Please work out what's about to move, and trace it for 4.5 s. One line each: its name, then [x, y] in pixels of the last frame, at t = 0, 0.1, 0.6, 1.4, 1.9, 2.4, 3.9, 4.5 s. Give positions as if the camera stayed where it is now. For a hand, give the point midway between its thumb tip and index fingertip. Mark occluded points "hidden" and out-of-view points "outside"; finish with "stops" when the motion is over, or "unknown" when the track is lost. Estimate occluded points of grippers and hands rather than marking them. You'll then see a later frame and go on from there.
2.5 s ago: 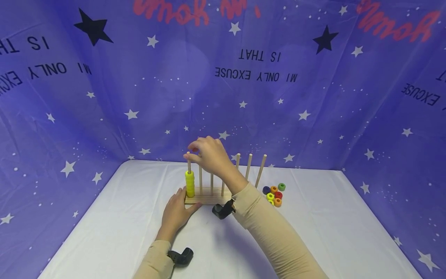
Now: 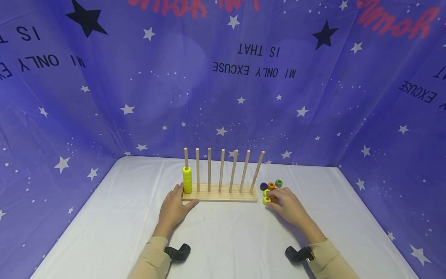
yellow bead: [267, 200] [267, 200] [266, 201] [272, 188] [280, 160] [269, 139] [186, 145] [186, 146]
right hand: [266, 201] [265, 201] [262, 202] [268, 190] [276, 161] [264, 140] [179, 147] [180, 148]

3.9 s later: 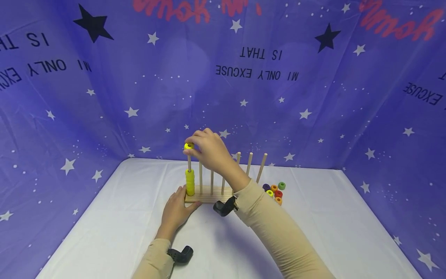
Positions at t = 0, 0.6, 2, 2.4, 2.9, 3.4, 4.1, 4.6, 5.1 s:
yellow bead: [189, 146] [188, 148] [188, 152] [188, 152] [188, 152] [188, 153] [188, 154] [188, 154] [190, 167]

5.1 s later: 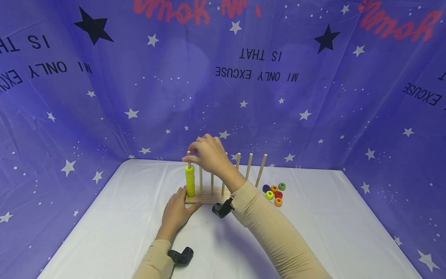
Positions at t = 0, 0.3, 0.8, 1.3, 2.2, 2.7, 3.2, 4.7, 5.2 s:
yellow bead: [270, 195] [270, 195] [270, 195] [270, 195] [269, 194] [269, 194] [269, 194] [280, 166] [273, 144]
right hand: [184, 157] [187, 153] [217, 149] [271, 163] [268, 195] [266, 196] [265, 196] [276, 168] [270, 144]

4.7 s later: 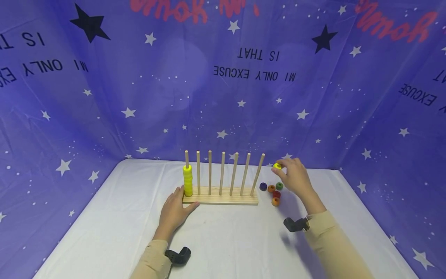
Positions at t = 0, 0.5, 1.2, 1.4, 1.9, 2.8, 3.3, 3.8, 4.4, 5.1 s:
yellow bead: [277, 166] [271, 144] [224, 138] [206, 141] [186, 147] [185, 151] [185, 152] [184, 153] [185, 154] [187, 163]
right hand: [274, 167] [267, 144] [218, 140] [200, 143] [180, 149] [181, 152] [181, 154] [182, 154] stops

